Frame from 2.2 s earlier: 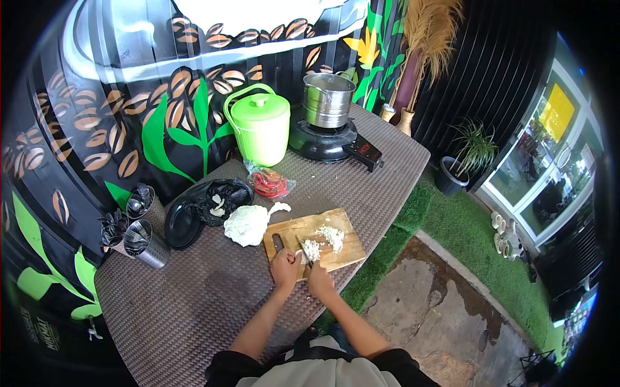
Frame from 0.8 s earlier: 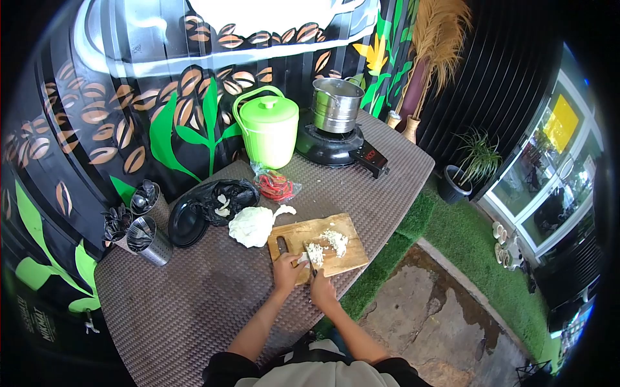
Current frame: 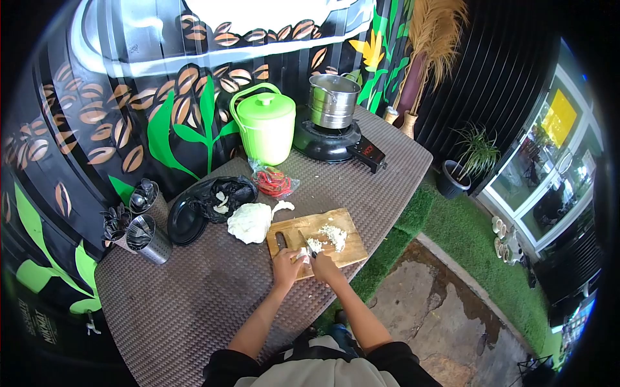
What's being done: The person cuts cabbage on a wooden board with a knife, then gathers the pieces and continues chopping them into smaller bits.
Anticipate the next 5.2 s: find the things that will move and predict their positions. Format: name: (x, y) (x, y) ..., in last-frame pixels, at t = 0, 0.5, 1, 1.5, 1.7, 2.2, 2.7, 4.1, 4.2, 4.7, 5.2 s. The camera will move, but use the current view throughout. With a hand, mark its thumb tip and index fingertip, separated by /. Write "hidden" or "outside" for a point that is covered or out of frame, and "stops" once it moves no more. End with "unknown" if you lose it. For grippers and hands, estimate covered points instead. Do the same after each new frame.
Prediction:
black-handled kitchen knife: (309, 248) (308, 247) (309, 256) (309, 261) (309, 253) (312, 264) (313, 251) (314, 259) (314, 261) (312, 254) (310, 250)
right hand: (310, 259)/(320, 260) (309, 257)/(319, 257) (309, 268)/(319, 268) (310, 274)/(321, 275) (310, 263)/(319, 262) (314, 280)/(321, 277) (317, 262)/(322, 258) (316, 273)/(323, 271) (314, 272)/(321, 269) (314, 267)/(320, 267) (311, 260)/(318, 260)

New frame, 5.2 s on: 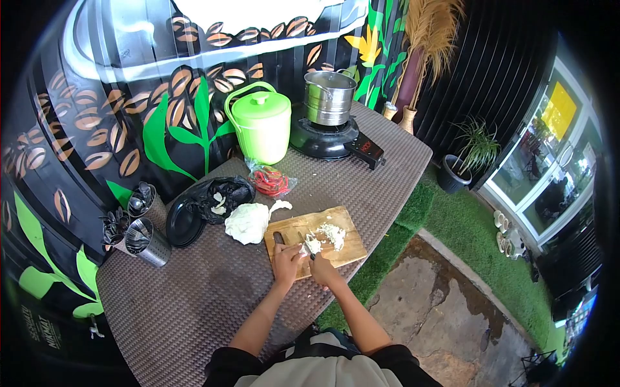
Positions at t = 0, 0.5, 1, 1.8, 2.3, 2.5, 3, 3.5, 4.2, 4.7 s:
right hand: (309, 260)/(317, 260) (308, 260)/(316, 259) (306, 263)/(315, 262) (307, 257)/(315, 261) (305, 259)/(312, 258) (303, 269)/(310, 269) (304, 265)/(313, 266) (306, 261)/(314, 263) (303, 272)/(311, 270) (303, 268)/(312, 266)

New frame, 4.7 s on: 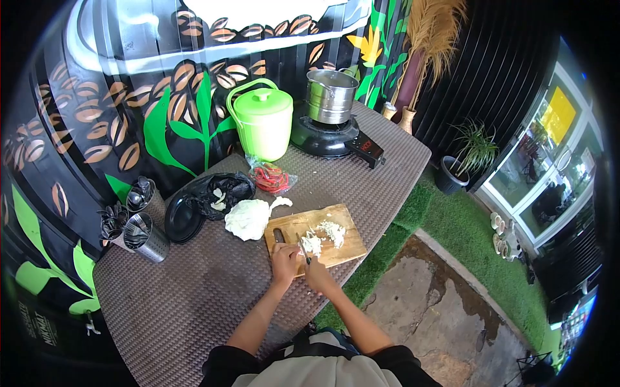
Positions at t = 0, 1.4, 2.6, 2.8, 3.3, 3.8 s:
black-handled kitchen knife: (304, 252) (304, 257) (305, 253) (304, 257) (314, 243) (326, 252)
small bunch of cabbage pieces: (300, 250) (299, 250) (300, 250) (299, 251) (307, 246) (315, 248)
left hand: (297, 252)/(299, 248) (296, 250)/(297, 245) (296, 251)/(297, 248) (296, 251)/(296, 249) (302, 252)/(301, 249) (306, 241)/(311, 233)
right hand: (303, 265)/(312, 263) (303, 270)/(311, 269) (307, 261)/(313, 263) (304, 269)/(311, 265) (316, 254)/(322, 255) (334, 265)/(341, 260)

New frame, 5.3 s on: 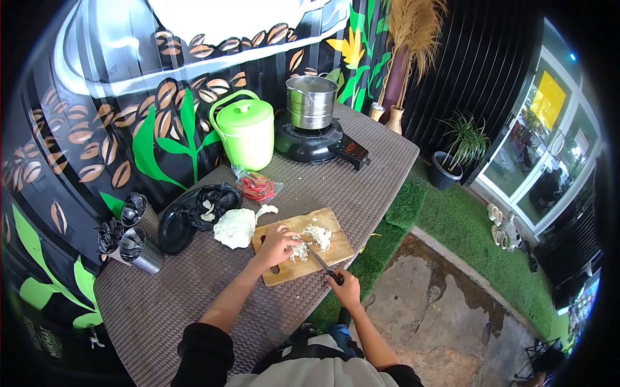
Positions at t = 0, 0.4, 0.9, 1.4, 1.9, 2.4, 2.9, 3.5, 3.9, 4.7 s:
black-handled kitchen knife: (322, 263) (326, 261) (322, 264) (319, 261) (319, 261) (320, 263) (322, 256) (322, 259) (309, 260) (304, 255)
left hand: (290, 250)/(300, 243) (291, 257)/(311, 249) (294, 256)/(299, 248) (299, 258)/(300, 240) (302, 261)/(304, 255) (296, 248)/(294, 248) (301, 252)/(295, 235) (304, 256)/(301, 243) (302, 253)/(298, 245) (298, 254)/(299, 251)
right hand: (328, 277)/(336, 275) (328, 274)/(334, 274) (326, 279)/(333, 278) (322, 271)/(328, 273) (325, 271)/(328, 273) (324, 272)/(328, 274) (327, 264)/(331, 265) (325, 270)/(331, 272) (311, 271)/(318, 273) (305, 267)/(312, 269)

